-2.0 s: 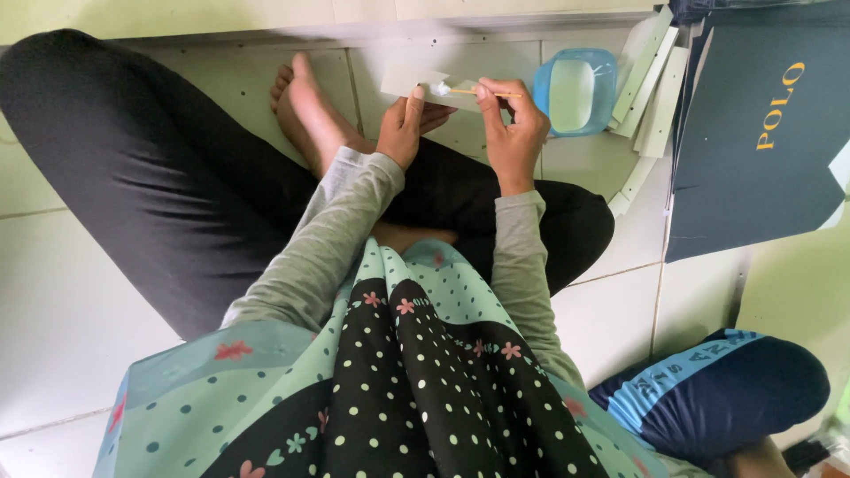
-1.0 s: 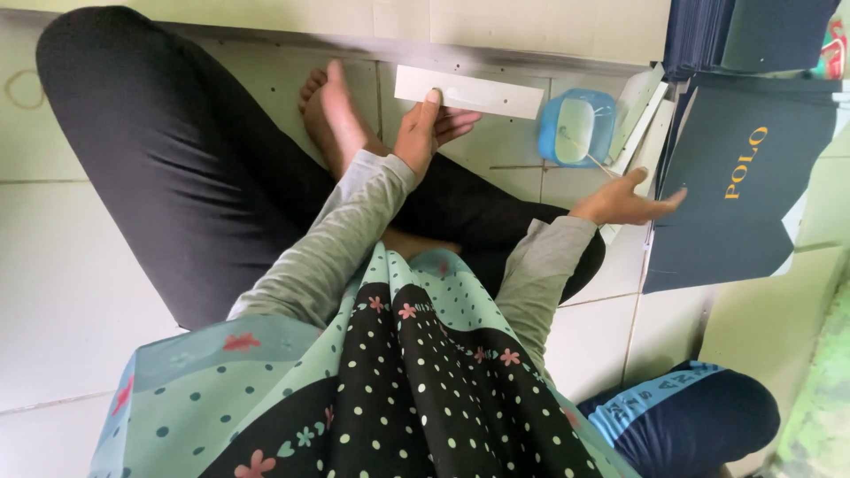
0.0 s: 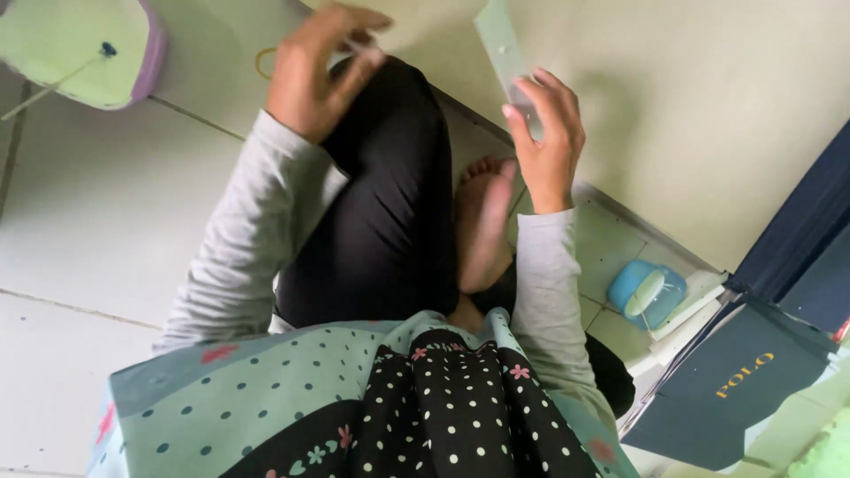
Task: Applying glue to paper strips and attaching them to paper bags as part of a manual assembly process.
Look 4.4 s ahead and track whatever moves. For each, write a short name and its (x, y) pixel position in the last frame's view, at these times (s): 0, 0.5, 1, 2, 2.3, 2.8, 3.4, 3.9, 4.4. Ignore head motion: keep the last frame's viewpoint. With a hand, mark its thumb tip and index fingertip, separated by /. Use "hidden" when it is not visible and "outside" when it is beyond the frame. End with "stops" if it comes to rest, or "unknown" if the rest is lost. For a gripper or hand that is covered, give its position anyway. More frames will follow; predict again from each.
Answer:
white paper strip with two holes: (509, 66) (437, 48) (431, 47) (433, 45) (433, 45) (443, 52) stops
left hand: (383, 58)/(383, 25) (384, 43)/outside (390, 49)/(395, 16) (393, 42)/(392, 22) (392, 39)/(391, 22) (388, 35)/(388, 20) (387, 31)/(384, 21) (389, 33)/(384, 22) (394, 34)/(392, 14)
right hand: (507, 112)/(521, 82) (465, 84)/(456, 63) (454, 84)/(446, 64) (452, 78)/(445, 59) (451, 78)/(445, 59) (477, 99)/(482, 63) (483, 97)/(486, 90) (485, 96)/(485, 89) (487, 94)/(485, 82)

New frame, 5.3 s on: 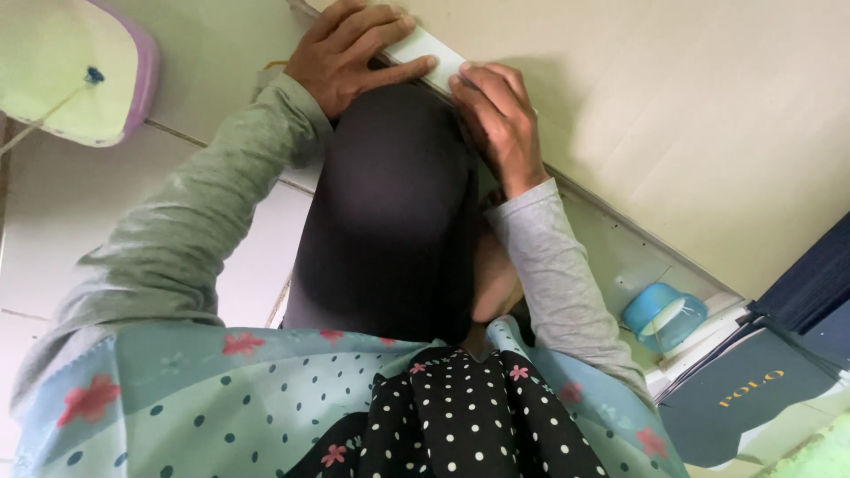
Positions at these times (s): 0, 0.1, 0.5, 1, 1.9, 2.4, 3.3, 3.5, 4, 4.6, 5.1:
white paper strip with two holes: (428, 58) (436, 65) (447, 79) (473, 88) (484, 84) (439, 30) (455, 45) (449, 47) (444, 44) (421, 12) (488, 61)
white paper strip with two holes: hidden hidden hidden hidden (615, 305) (615, 305) (615, 305) (615, 305) (615, 305) (615, 305) (635, 303)
left hand: (401, 73)/(433, 55) (397, 71)/(430, 55) (393, 67)/(425, 56) (407, 72)/(432, 59) (423, 60)/(412, 18) (434, 6)/outside (463, 39)/(452, 9) (463, 52)/(452, 26) (460, 80)/(444, 64) (452, 72)/(448, 38) (446, 63)/(451, 30)
right hand: (451, 92)/(450, 79) (468, 106)/(468, 90) (495, 126)/(497, 116) (504, 136)/(494, 99) (489, 138)/(512, 108) (481, 142)/(501, 110) (489, 139)/(499, 114) (486, 142)/(494, 117) (481, 138)/(496, 102) (569, 281)/(586, 267) (583, 282)/(597, 281)

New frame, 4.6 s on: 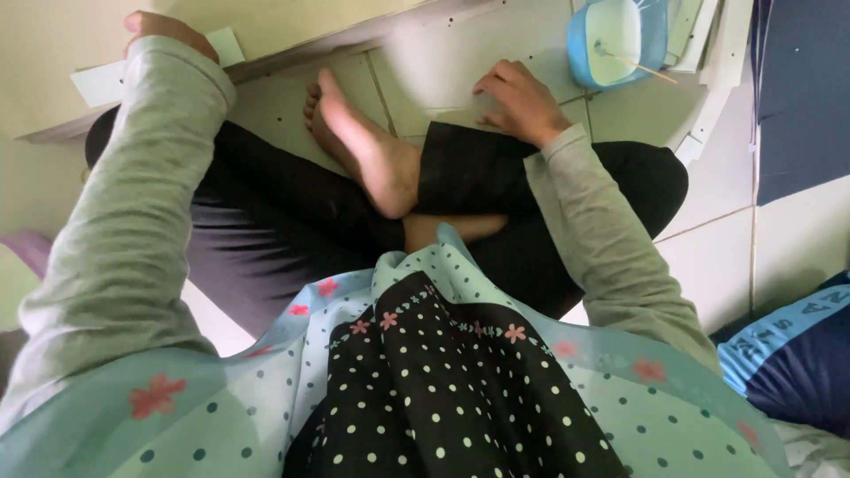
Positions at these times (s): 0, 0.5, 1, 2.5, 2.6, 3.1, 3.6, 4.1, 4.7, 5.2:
white paper strip with two holes: (117, 80) (202, 45) (172, 68) stops
white paper strip with two holes: (471, 119) (491, 87) (570, 24) (484, 70) (483, 69) (481, 73) (480, 71) (483, 70) (498, 60) (582, 27)
thin wooden glue stick: (636, 65) (636, 65) (636, 65) (664, 63) (667, 61) (665, 49) (669, 46) (664, 49) (689, 36) (722, 13)
left hand: (208, 80)/(178, 62) (188, 82)/(162, 59) (454, 120)/(452, 95) (450, 82)/(453, 83) (451, 82)/(454, 83) (451, 84)/(454, 84) (449, 83)/(452, 83) (453, 82)/(455, 83) (468, 80)/(468, 83) (541, 59)/(540, 50)
right hand: (488, 118)/(477, 92) (492, 108)/(500, 93) (536, 73)/(551, 55) (683, 69)/(694, 67) (685, 64)/(695, 63) (651, 51)/(653, 47) (644, 51)/(646, 50) (643, 56)/(640, 45) (685, 37)/(692, 21) (730, 14)/outside

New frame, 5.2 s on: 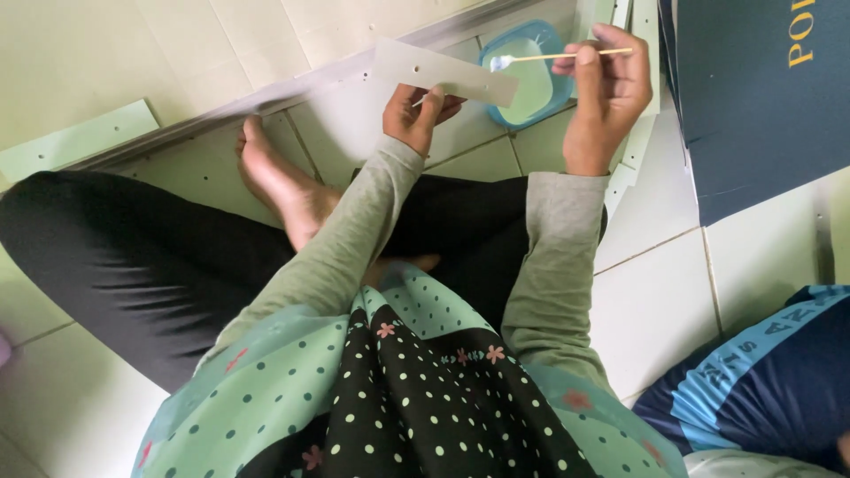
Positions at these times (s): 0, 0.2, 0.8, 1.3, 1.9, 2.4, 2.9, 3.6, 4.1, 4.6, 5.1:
white paper strip with two holes: (445, 73) (461, 70) (461, 69) (458, 71) (439, 65) (421, 53) (461, 67) (356, 9) (362, 5) (363, 7) outside
thin wooden glue stick: (560, 56) (535, 59) (522, 62) (501, 65) (512, 59) (520, 60) (520, 60) (520, 60) (520, 60) (520, 60) hidden
left hand: (437, 95)/(438, 85) (450, 96)/(447, 101) (443, 90)/(455, 98) (442, 93)/(455, 87) (424, 86)/(434, 96) (386, 74)/(401, 79) (415, 92)/(442, 82) (332, 54)/outside (329, 42)/(321, 20) (330, 38)/(324, 27) (330, 32)/(326, 31)
right hand: (582, 50)/(598, 26) (550, 52)/(565, 28) (537, 55)/(550, 32) (513, 61)/(524, 39) (525, 52)/(539, 28) (558, 55)/(589, 6) (419, 100)/(424, 48) (382, 21)/outside (388, 18)/(371, 1) (377, 7)/(374, 7) outside

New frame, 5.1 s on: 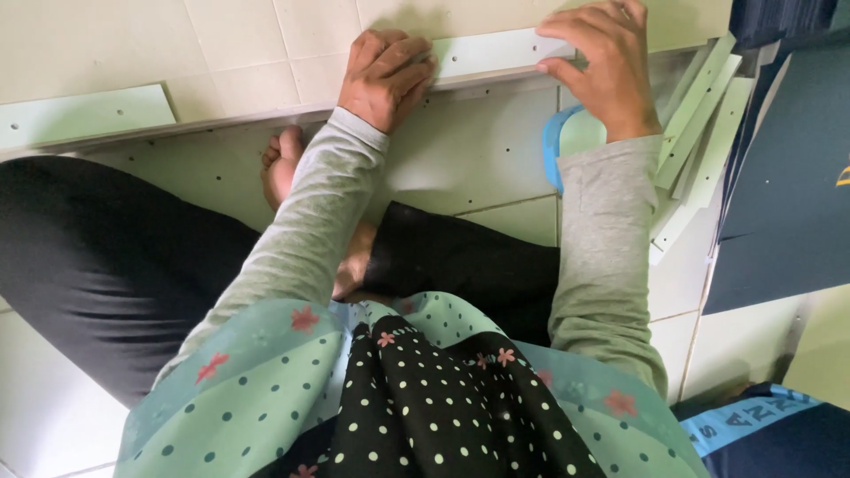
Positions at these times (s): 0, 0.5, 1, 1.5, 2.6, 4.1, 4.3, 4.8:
left hand: (431, 67)/(428, 65) (432, 68)/(429, 69) (431, 70)/(426, 71) (429, 68)/(426, 70) (428, 70)/(427, 69) (429, 69)/(427, 69) (430, 65)/(425, 69) (415, 87)/(438, 49)
right hand: (539, 62)/(539, 34) (543, 65)/(541, 31) (542, 64)/(543, 19) (544, 69)/(543, 29) (543, 68)/(538, 28) (545, 55)/(548, 32) (546, 53)/(550, 32) (537, 37)/(522, 33)

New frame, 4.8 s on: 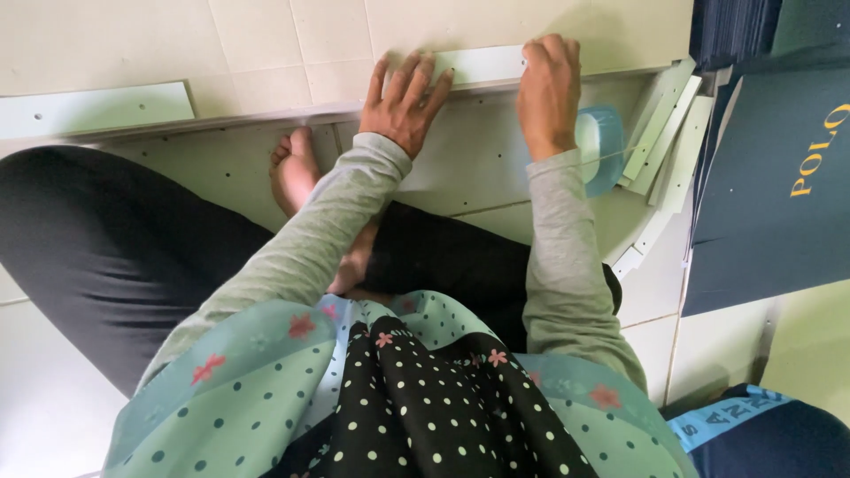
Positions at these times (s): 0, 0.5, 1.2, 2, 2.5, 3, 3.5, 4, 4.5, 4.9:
white paper strip with two holes: (485, 65) (463, 73) (456, 74) (458, 86) (433, 99) (428, 86) (359, 121) stops
navy POLO paper bag sheet with cream back: (305, 48) (305, 48) (305, 48) (305, 48) (305, 48) (305, 48) outside outside outside outside
left hand: (423, 101)/(447, 68) (423, 106)/(441, 74) (415, 111)/(436, 74) (424, 119)/(439, 79) (65, 109)/(40, 98) (49, 165)/(9, 149) (135, 71)/(121, 65) (259, 63)/outside (308, 78)/(263, 1) (318, 78)/outside
right hand: (536, 63)/(523, 58) (497, 94)/(486, 65) (444, 69)/(494, 59) (437, 88)/(434, 72) (430, 97)/(422, 83) (419, 83)/(439, 46) (286, 76)/(293, 56) (481, 50)/(482, 36) (499, 59)/(498, 44) outside

